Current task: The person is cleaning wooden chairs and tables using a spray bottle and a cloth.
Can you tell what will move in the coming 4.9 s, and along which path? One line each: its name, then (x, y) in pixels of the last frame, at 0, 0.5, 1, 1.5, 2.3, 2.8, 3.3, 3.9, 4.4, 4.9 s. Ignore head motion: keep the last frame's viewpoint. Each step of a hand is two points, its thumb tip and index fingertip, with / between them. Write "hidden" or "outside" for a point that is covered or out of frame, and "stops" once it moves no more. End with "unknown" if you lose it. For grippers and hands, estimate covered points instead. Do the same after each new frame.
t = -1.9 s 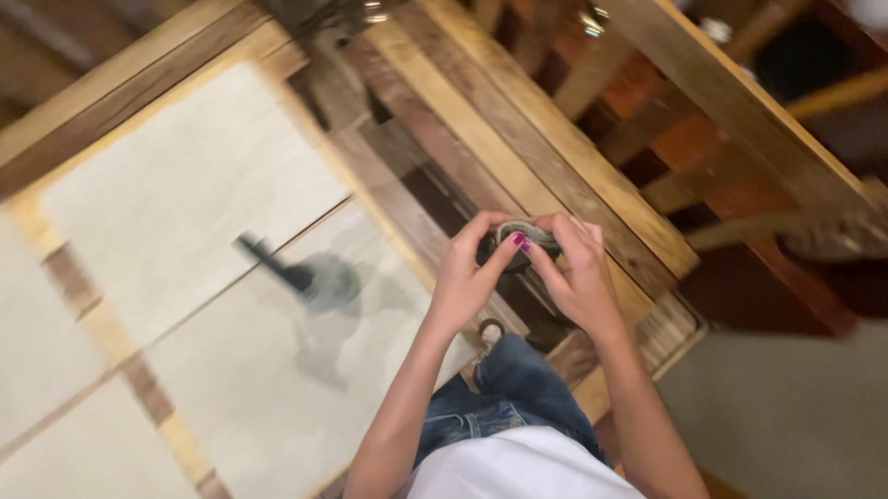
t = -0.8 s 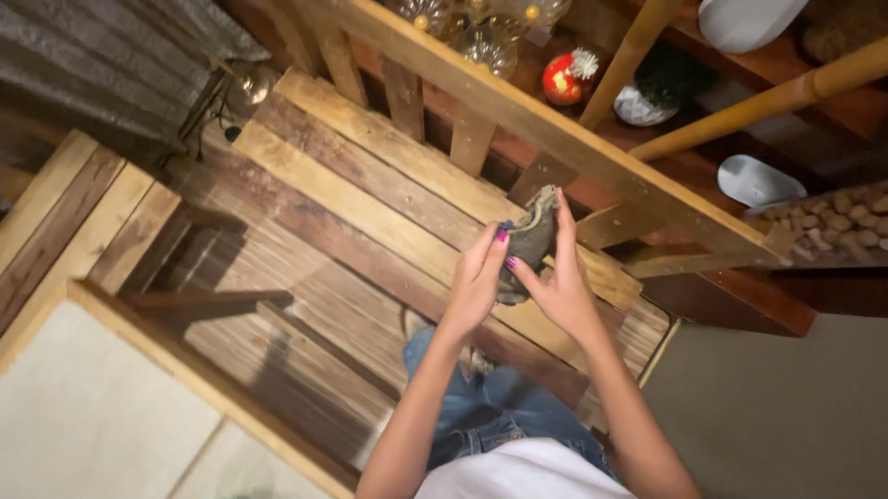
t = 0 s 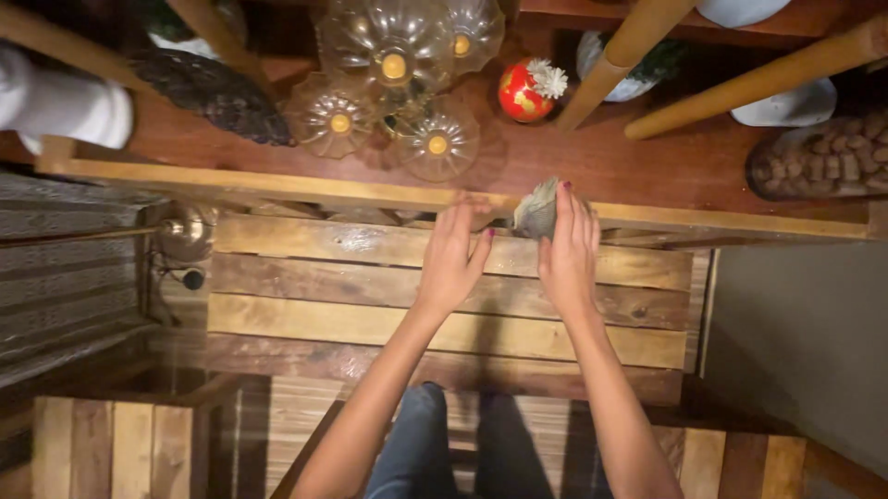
gray-green cleaning cloth: (540, 212) (465, 202) (496, 209) (394, 199) (309, 193) (199, 179) (93, 166) (202, 179) (104, 168) (234, 183)
left hand: (489, 231)/(483, 207) (444, 201)/(434, 169) (414, 209)/(415, 190) (300, 217)/(300, 194) (152, 177)/(155, 158) (75, 171)/(62, 150) (27, 177)/(19, 159) (40, 179)/(34, 154) (60, 190)/(38, 168) (123, 204)/(93, 172)
right hand: (547, 240)/(566, 187) (467, 213)/(472, 181) (493, 215)/(490, 185) (385, 210)/(377, 174) (295, 194)/(296, 170) (189, 203)/(177, 153) (70, 195)/(48, 173) (216, 201)/(181, 151) (110, 173)/(89, 139) (244, 187)/(219, 167)

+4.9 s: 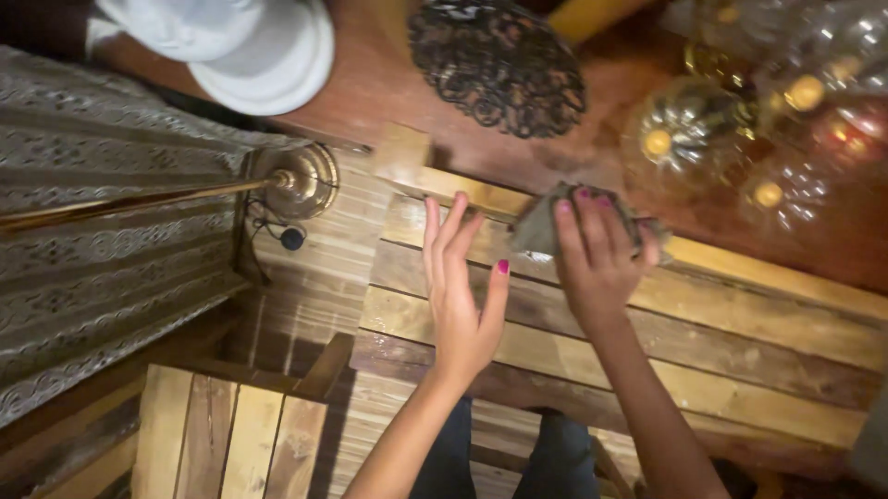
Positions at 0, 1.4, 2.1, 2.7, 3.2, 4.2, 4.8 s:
gray-green cleaning cloth: (572, 227) outside outside outside outside outside outside
left hand: (497, 263)/(477, 214) outside outside outside outside outside outside
right hand: (572, 230)/(566, 205) outside outside outside outside outside outside

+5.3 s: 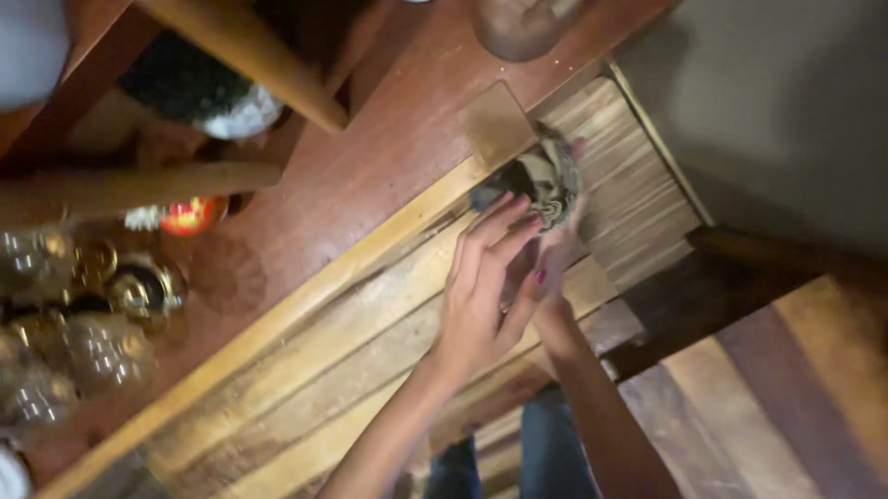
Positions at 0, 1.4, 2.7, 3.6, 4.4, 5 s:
gray-green cleaning cloth: (538, 180) (517, 190) (440, 262) (447, 256) (413, 394) (283, 391)
left hand: (537, 272)/(532, 224) (512, 230)/(518, 195) (412, 307)/(406, 281) (427, 298)/(420, 262) (376, 410)/(380, 394) (224, 453)/(224, 423)
right hand: (529, 212)/(553, 171) (510, 204)/(503, 197) (400, 285)/(425, 261) (456, 259)/(425, 246) (409, 403)/(418, 383) (275, 403)/(315, 377)

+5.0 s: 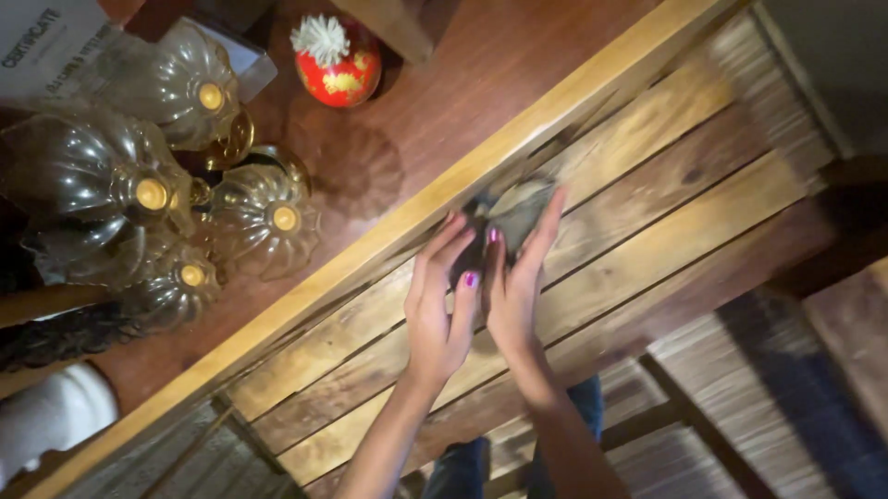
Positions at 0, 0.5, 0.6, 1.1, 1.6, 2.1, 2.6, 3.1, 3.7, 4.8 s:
gray-green cleaning cloth: (513, 218) (499, 195) (498, 201) (513, 192) (498, 205) (411, 312) (385, 283) (404, 271) (387, 294) outside
left hand: (471, 270)/(466, 237) (496, 241)/(499, 207) (497, 239)/(498, 209) (497, 230)/(498, 211) (497, 244)/(493, 220) (365, 343)/(370, 327) (361, 337)/(367, 320) (387, 314)/(386, 289) (383, 334)/(380, 307) outside
right hand: (500, 235)/(561, 194) (488, 225)/(514, 198) (483, 247)/(493, 222) (508, 209)/(525, 184) (501, 239)/(513, 200) (403, 330)/(444, 301) (359, 297)/(412, 268) (380, 284)/(421, 261) (380, 317)/(407, 284) outside

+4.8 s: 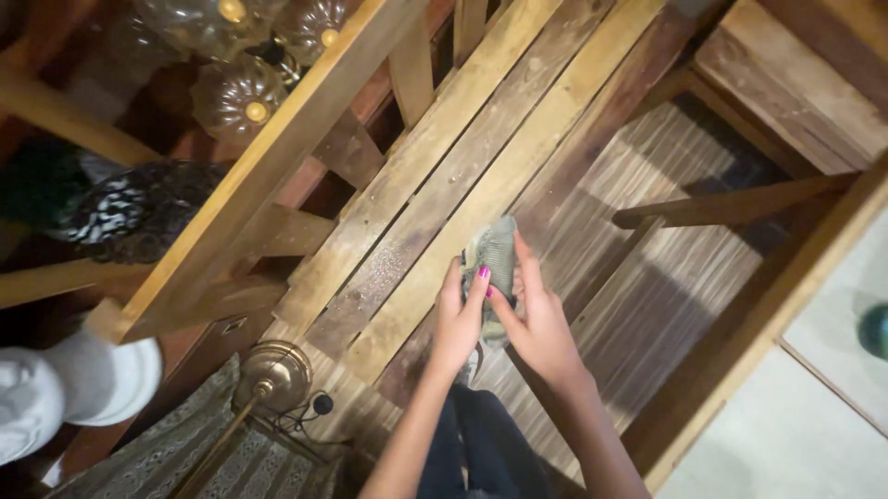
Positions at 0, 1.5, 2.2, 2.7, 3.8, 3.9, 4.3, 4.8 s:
gray-green cleaning cloth: (493, 270) (380, 233) (360, 134) (369, 156) (363, 235) (348, 233) (271, 229) (306, 230)
left hand: (484, 271)/(481, 258) (377, 257)/(372, 248) (351, 177)/(354, 155) (359, 176)/(359, 151) (343, 233)/(347, 216) (334, 242)/(335, 227) (254, 265)/(253, 254) (298, 257)/(302, 241)
right hand: (490, 292)/(517, 229) (384, 243)/(394, 220) (349, 135)/(380, 119) (356, 158)/(378, 143) (356, 245)/(371, 222) (340, 248)/(363, 221) (259, 245)/(288, 209) (299, 241)/(318, 223)

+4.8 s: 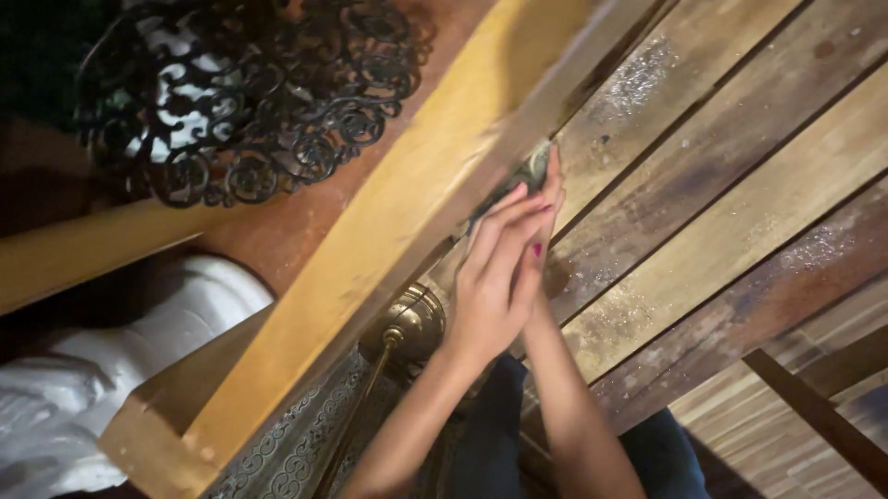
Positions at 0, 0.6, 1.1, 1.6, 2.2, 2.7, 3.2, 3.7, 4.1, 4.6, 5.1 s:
gray-green cleaning cloth: (524, 177) (530, 178) (474, 293) (301, 412) (361, 392) (416, 309) (441, 287) (606, 411) outside hidden hidden
left hand: (530, 248)/(544, 214) (549, 237)/(544, 209) (485, 381)/(477, 365) outside (352, 474)/(328, 474) (415, 360)/(398, 363) (466, 320)/(450, 311) (597, 446)/(583, 400) outside unknown
right hand: (510, 200)/(550, 162) (544, 170)/(562, 143) (468, 330)/(508, 268) (347, 417)/(293, 432) (400, 386)/(358, 427) (422, 312)/(402, 324) (467, 297)/(442, 278) (611, 457)/(659, 416) unknown

